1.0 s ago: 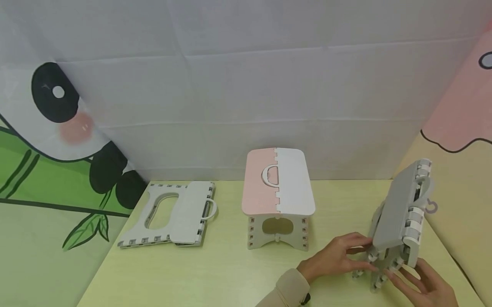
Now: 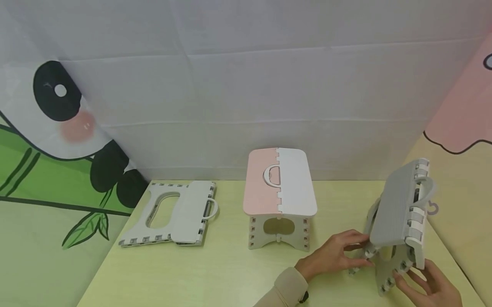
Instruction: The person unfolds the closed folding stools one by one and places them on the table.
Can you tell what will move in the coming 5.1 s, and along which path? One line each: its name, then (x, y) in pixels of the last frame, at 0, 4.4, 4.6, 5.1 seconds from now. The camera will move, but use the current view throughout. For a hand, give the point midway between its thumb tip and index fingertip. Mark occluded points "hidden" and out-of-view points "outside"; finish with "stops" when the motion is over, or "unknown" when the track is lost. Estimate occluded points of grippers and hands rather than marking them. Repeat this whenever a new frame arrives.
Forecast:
left hand: (362, 252) (350, 240) (350, 238) (349, 231)
right hand: (391, 264) (413, 275) (413, 274) (426, 264)

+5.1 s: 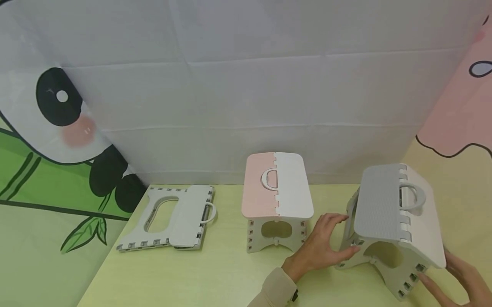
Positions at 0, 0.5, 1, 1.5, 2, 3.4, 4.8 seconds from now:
left hand: (345, 233) (349, 232) (360, 235) (369, 238) (371, 237) (367, 235) (366, 231)

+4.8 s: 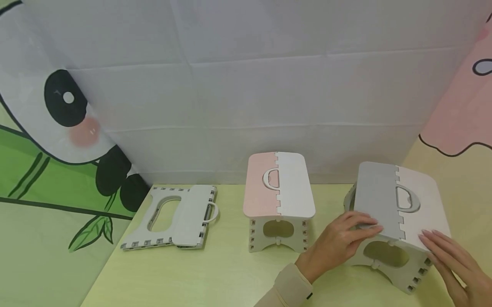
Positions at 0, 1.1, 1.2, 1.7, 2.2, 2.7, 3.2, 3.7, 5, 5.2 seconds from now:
left hand: (367, 231) (367, 237) (365, 237) (355, 242) (343, 248) (331, 254) (320, 259) (312, 260) (286, 261) (282, 261)
right hand: (419, 249) (414, 248) (412, 249) (395, 258) (373, 265) (355, 264) (344, 267) (335, 268) (312, 267) (310, 268)

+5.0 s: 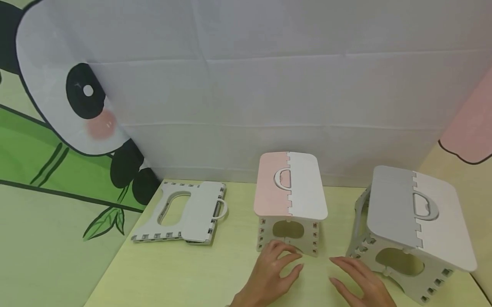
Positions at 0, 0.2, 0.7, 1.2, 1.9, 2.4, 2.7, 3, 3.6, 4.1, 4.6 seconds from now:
left hand: (295, 262) (291, 262) (286, 261) (278, 261) (263, 256) (251, 252) (245, 250) (240, 249) (230, 246) (224, 245) (215, 244)
right hand: (321, 270) (319, 270) (312, 267) (304, 263) (291, 258) (283, 256) (278, 256) (274, 255) (264, 256) (254, 255) (244, 255)

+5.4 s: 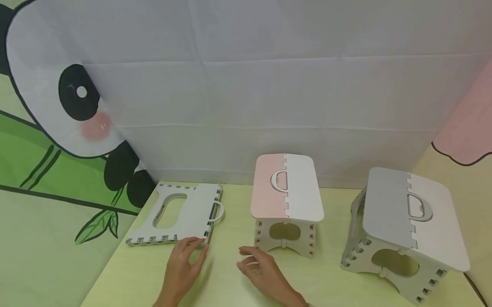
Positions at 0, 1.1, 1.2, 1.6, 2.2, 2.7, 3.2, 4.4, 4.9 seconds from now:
left hand: (200, 245) (183, 239) (182, 239) (178, 237) (172, 234) stops
right hand: (232, 257) (224, 246) (224, 245) (221, 242) (220, 235) (219, 232) (218, 230) (214, 225) (215, 221)

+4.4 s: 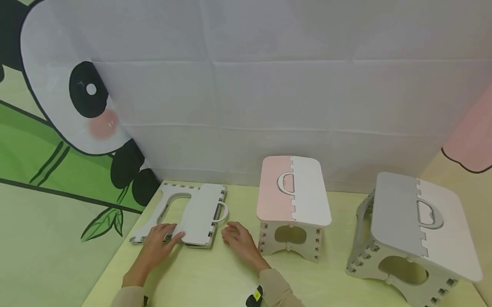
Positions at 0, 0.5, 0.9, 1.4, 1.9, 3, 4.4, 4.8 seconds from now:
left hand: (173, 230) (174, 232) (174, 235) (175, 234) (174, 234) (174, 234) (174, 238) (173, 240)
right hand: (219, 225) (220, 222) (219, 219) (219, 217) stops

